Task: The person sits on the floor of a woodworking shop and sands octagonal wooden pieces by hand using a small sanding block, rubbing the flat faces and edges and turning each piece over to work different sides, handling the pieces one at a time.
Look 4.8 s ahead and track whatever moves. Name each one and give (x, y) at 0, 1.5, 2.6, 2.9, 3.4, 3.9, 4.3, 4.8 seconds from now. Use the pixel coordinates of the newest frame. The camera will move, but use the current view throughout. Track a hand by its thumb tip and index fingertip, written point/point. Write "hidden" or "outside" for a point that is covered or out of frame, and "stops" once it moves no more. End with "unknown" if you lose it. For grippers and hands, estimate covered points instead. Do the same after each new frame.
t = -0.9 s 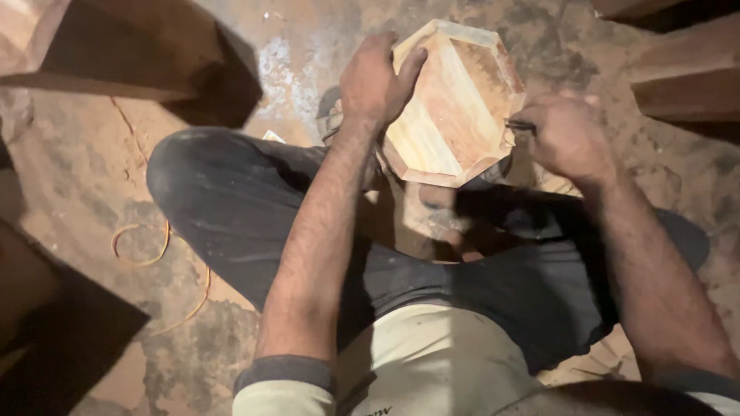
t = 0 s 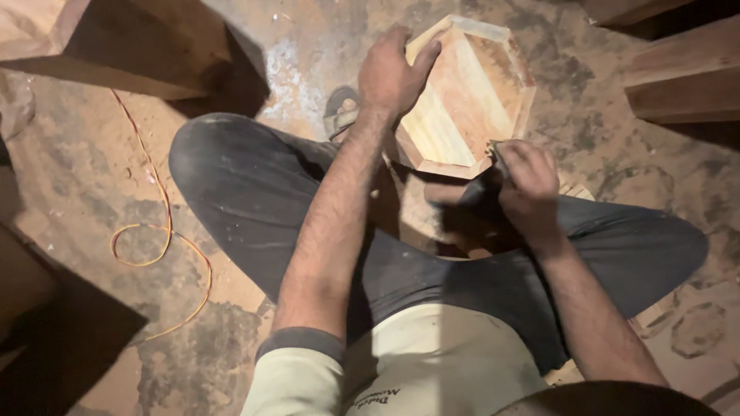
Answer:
octagonal wooden piece: (465, 98) (462, 97) (462, 96) (462, 102) (459, 99) (457, 85) (457, 107) (463, 108)
small dark sanding block: (498, 161) (431, 180) (441, 172) (478, 176) (512, 184) (520, 134) (553, 121) (532, 107)
left hand: (436, 45)/(408, 34) (433, 46)/(410, 37) (435, 48)/(414, 39) (434, 48)/(415, 38) (430, 44)/(404, 37) (402, 52)/(393, 43) (399, 114)/(381, 98) (404, 119)/(390, 101)
right hand: (512, 171)/(506, 147) (435, 196)/(433, 171) (429, 192)/(438, 170) (489, 173)/(470, 170) (521, 191)/(505, 172) (512, 139)/(512, 123) (547, 124)/(545, 115) (522, 117)/(522, 101)

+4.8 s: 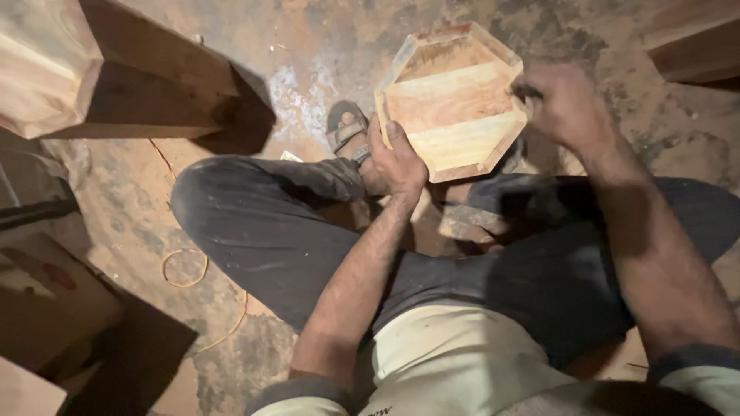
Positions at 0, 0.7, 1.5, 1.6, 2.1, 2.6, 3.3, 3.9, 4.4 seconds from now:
octagonal wooden piece: (452, 103) (455, 98) (461, 99) stops
small dark sanding block: (526, 90) (523, 161) (501, 180) (504, 181) (486, 178) (473, 188) (448, 185) (471, 179) hidden
left hand: (392, 123)/(380, 107) (393, 113)/(381, 105) (374, 85)/(387, 91) (374, 86)/(388, 91) (379, 89)/(389, 95) (374, 91)/(385, 89) (353, 96)/(372, 79) (356, 94)/(384, 82) (358, 91)/(386, 80)
right hand: (517, 101)/(514, 85) (523, 162)/(520, 154) (513, 176)/(493, 167) (520, 190)/(492, 171) (506, 188)/(483, 166) (484, 196)/(462, 175) (458, 195)/(442, 173) (480, 177)/(459, 171) (495, 158)/(483, 150)

